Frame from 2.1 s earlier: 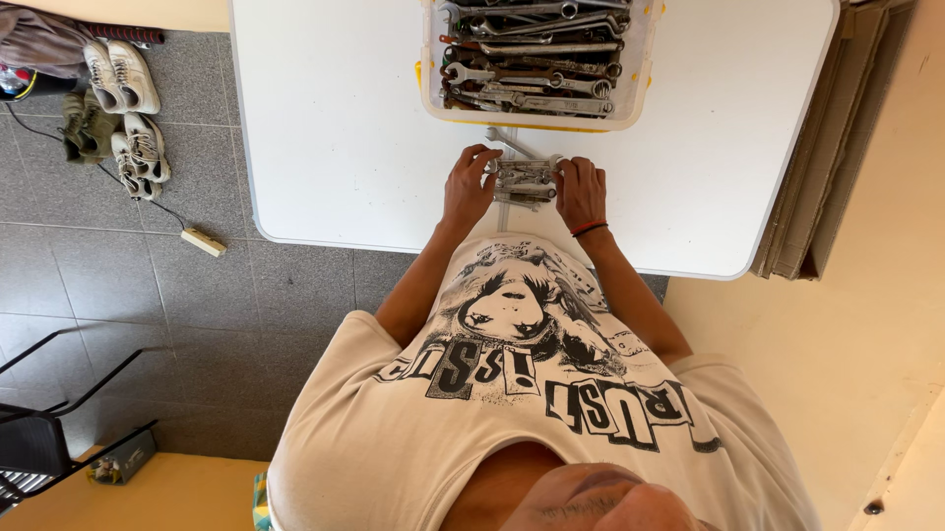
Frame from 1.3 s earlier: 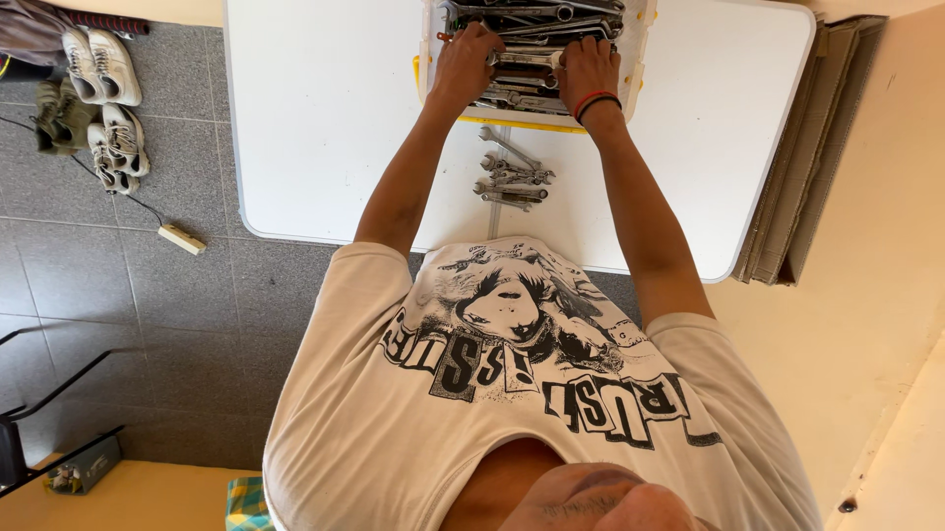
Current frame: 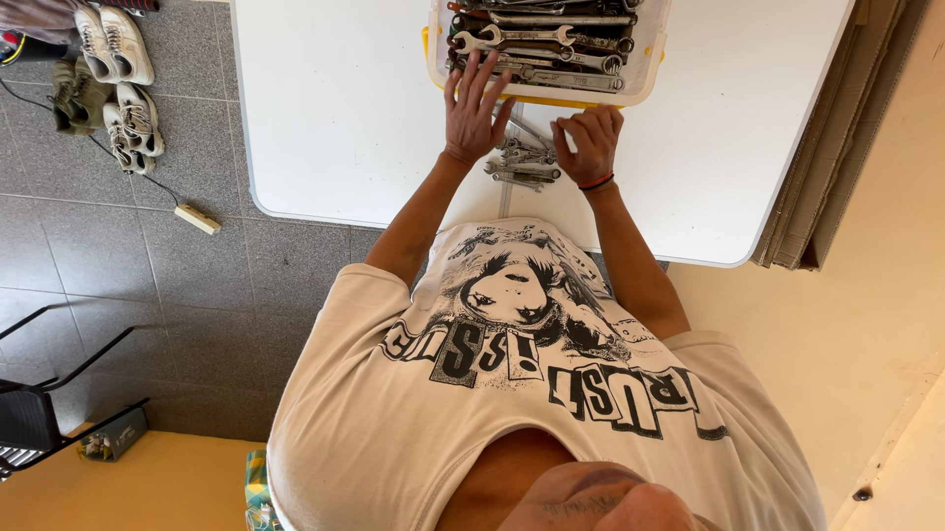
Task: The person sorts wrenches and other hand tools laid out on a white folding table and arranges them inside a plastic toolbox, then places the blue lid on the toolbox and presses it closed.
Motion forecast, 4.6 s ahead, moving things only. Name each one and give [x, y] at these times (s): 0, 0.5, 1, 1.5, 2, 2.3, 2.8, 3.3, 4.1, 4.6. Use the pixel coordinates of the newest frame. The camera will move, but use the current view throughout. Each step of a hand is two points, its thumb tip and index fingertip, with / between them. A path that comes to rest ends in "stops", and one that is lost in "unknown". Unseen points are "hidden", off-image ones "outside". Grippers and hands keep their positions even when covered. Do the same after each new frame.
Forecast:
long silver combination wrench: [529, 131] [529, 131] [525, 134] [534, 153] [569, 115] [559, 60] [552, 54] [545, 42] stops
left hand: [507, 94]/[507, 69] [490, 137]/[504, 112] [492, 139]/[502, 118] [499, 151]/[501, 143] [524, 107]/[527, 98] [517, 59]/[520, 46] [511, 69]/[509, 50] [526, 100]/[524, 83] [503, 184]/[519, 157] [509, 157]/[526, 139]
right hand: [555, 122]/[562, 122] [552, 148]/[554, 138] [547, 147]/[555, 139] [566, 155]/[573, 146] [595, 128]/[605, 110] [592, 69]/[594, 53] [586, 65]/[595, 41] [569, 134]/[571, 131] [560, 173]/[558, 159] [553, 171]/[555, 163]

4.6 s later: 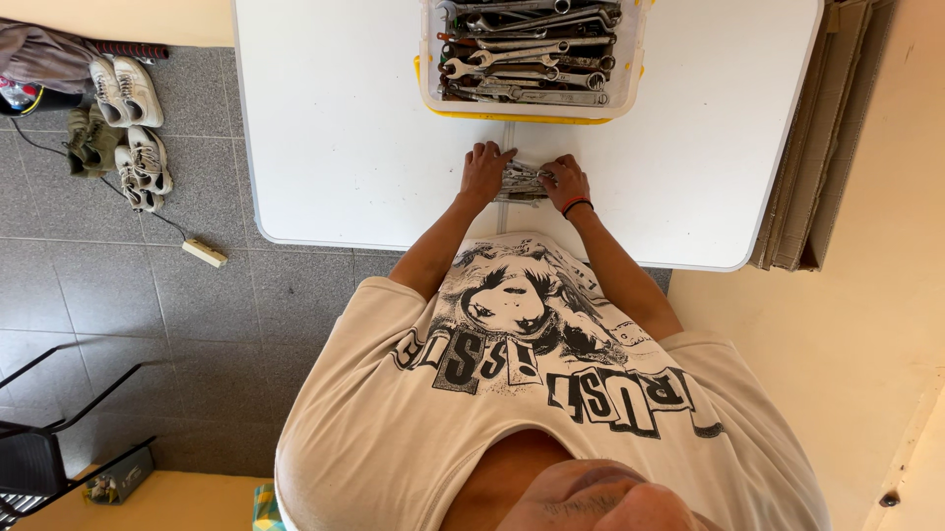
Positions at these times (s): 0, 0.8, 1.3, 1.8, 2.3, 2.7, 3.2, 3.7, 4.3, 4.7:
small silver wrench: [524, 168] [529, 133] [520, 72] [521, 71] [519, 62] [519, 62] hidden hidden hidden hidden
small silver combination wrench: hidden hidden [518, 166] [518, 166] [518, 166] [518, 166] [518, 166] [516, 167] [517, 162] [532, 102]
left hand: [499, 167]/[514, 149] [505, 137]/[509, 124] [495, 80]/[502, 68] [490, 82]/[500, 66] [511, 53]/[509, 47] [509, 145]/[513, 144] [485, 176]/[498, 158] [489, 172]/[499, 157] [511, 176]/[511, 164] [509, 118]/[513, 107]
right hand: [541, 178]/[543, 170] [546, 139]/[548, 116] [535, 82]/[546, 72] [540, 74]/[553, 65] [542, 62]/[547, 60] [545, 143]/[546, 139] [548, 178]/[545, 165] [549, 176]/[546, 170] [543, 163]/[546, 162] [560, 111]/[564, 95]

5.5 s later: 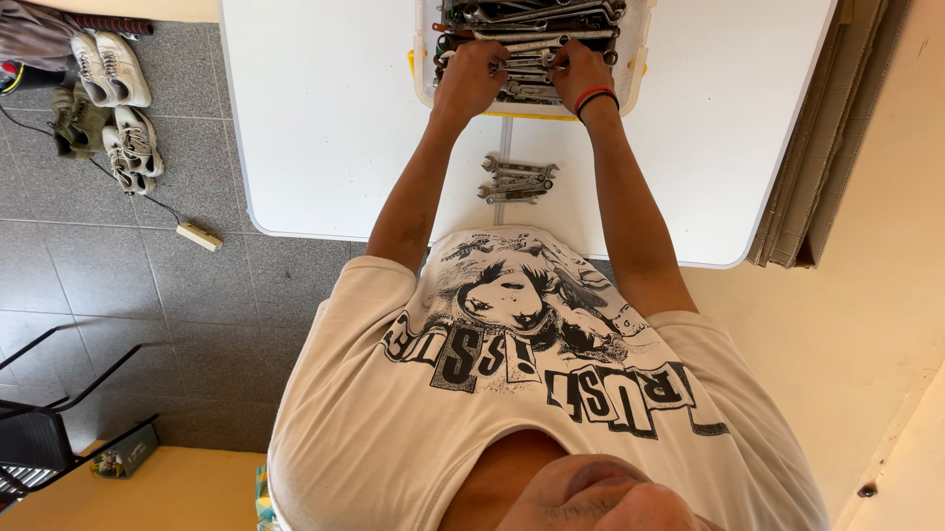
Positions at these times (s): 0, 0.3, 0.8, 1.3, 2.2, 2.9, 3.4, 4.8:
silver double open-ended wrench: [520, 167] [520, 167] [520, 167] [520, 167] [531, 160] [537, 92] [532, 43] [529, 40]
left hand: [503, 74]/[505, 57] [512, 64]/[509, 52] [521, 118]/[523, 102] [474, 177]/[496, 152] [495, 165]/[496, 155] [496, 106]/[487, 65] [486, 48]/[485, 22] [509, 195]/[514, 178]
right hand: [551, 74]/[558, 66] [550, 61]/[561, 64] [555, 121]/[558, 124] [557, 175]/[546, 161] [566, 163]/[570, 156] [581, 112]/[597, 79] [572, 60]/[581, 34] [542, 201]/[539, 177]

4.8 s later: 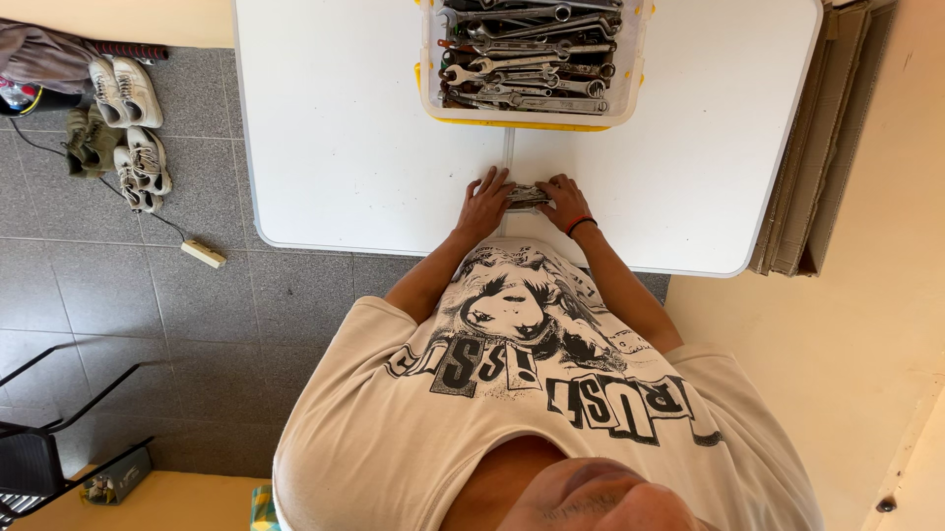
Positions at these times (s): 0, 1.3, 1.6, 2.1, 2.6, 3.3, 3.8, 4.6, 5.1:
short silver wrench: [524, 189] [525, 172] [516, 123] [520, 74] [524, 75] hidden hidden hidden hidden
tiny silver combination wrench: [511, 211] [511, 211] [511, 211] [511, 211] [511, 211] [511, 211] [533, 223] [535, 204] [543, 139]
left hand: [507, 201]/[511, 185] [514, 175]/[518, 170] [501, 124]/[505, 115] [496, 76]/[502, 66] [504, 76]/[505, 63] [518, 221]/[518, 214] [522, 224]/[524, 216] [516, 207]/[514, 201] [518, 140]/[517, 125]
right hand: [539, 207]/[536, 184] [536, 177]/[536, 164] [537, 135]/[538, 125] [543, 77]/[540, 65] [548, 66]/[550, 59] [538, 219]/[540, 210] [542, 220]/[543, 214] [545, 215]/[547, 205] [565, 142]/[571, 127]

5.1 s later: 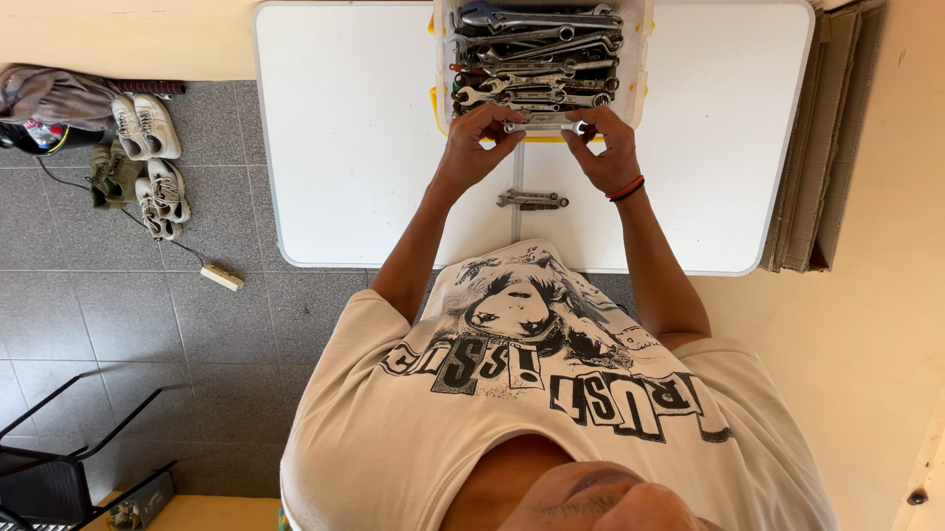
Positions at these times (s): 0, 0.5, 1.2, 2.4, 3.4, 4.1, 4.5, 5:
tiny silver combination wrench: [543, 127] [532, 83] [527, 78] hidden hidden hidden hidden hidden
dark steel wrench: [539, 207] [539, 207] [539, 207] [535, 198] [535, 78] [533, 81] hidden hidden
left hand: [521, 134]/[518, 120] [508, 93]/[511, 79] [505, 92]/[505, 73] [521, 207]/[522, 202] [521, 86]/[519, 74] [514, 92]/[513, 71] [515, 175]/[520, 167] [507, 201]/[510, 188]
right hand: [565, 135]/[570, 120] [552, 94]/[562, 77] [553, 92]/[567, 83] [543, 208]/[544, 201] [553, 84]/[555, 77] [550, 98]/[555, 76] [547, 181]/[545, 173] [547, 204]/[549, 189]

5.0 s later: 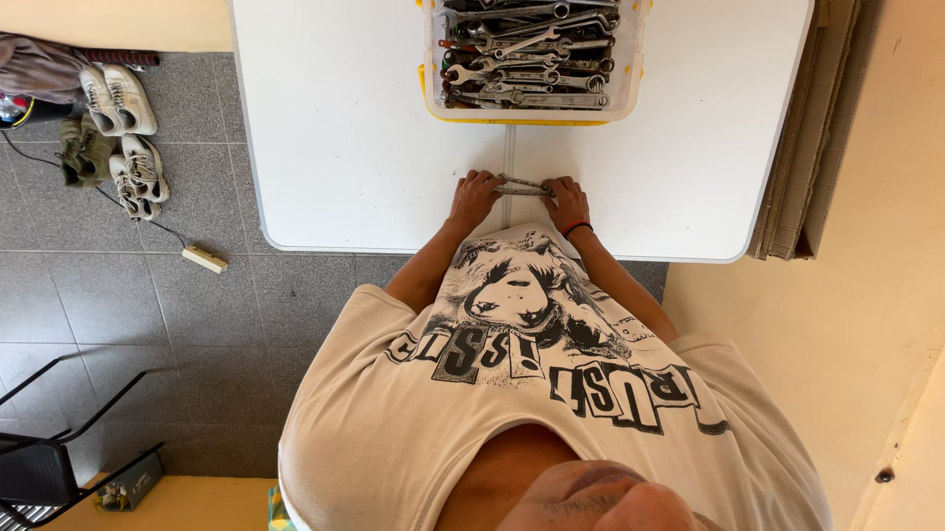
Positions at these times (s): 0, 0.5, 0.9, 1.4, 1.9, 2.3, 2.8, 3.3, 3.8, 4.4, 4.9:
slim silver combination wrench: [521, 183] [523, 181] [519, 184] [530, 146] [532, 88] [528, 64] [530, 65] hidden hidden hidden hidden
gray steel combination wrench: [521, 192] [521, 192] [521, 192] [521, 192] [521, 192] [521, 192] [521, 192] [521, 192] [522, 197] [532, 186] [539, 115]
left hand: [501, 194]/[504, 180] [504, 182]/[506, 174] [501, 188]/[499, 181] [509, 163]/[503, 141] [509, 101]/[503, 80] [504, 77]/[500, 59] [497, 74]/[497, 40] [510, 169]/[516, 164] [493, 204]/[495, 191] [495, 193]/[496, 176] [497, 113]/[492, 83]
right hand: [542, 197]/[544, 182] [538, 193]/[541, 181] [534, 189]/[538, 182] [554, 152]/[559, 139] [561, 96]/[567, 84] [552, 78]/[558, 65] [557, 77]/[565, 58] [543, 165]/[544, 157] [552, 204]/[550, 191] [567, 188]/[567, 176] [592, 114]/[597, 96]

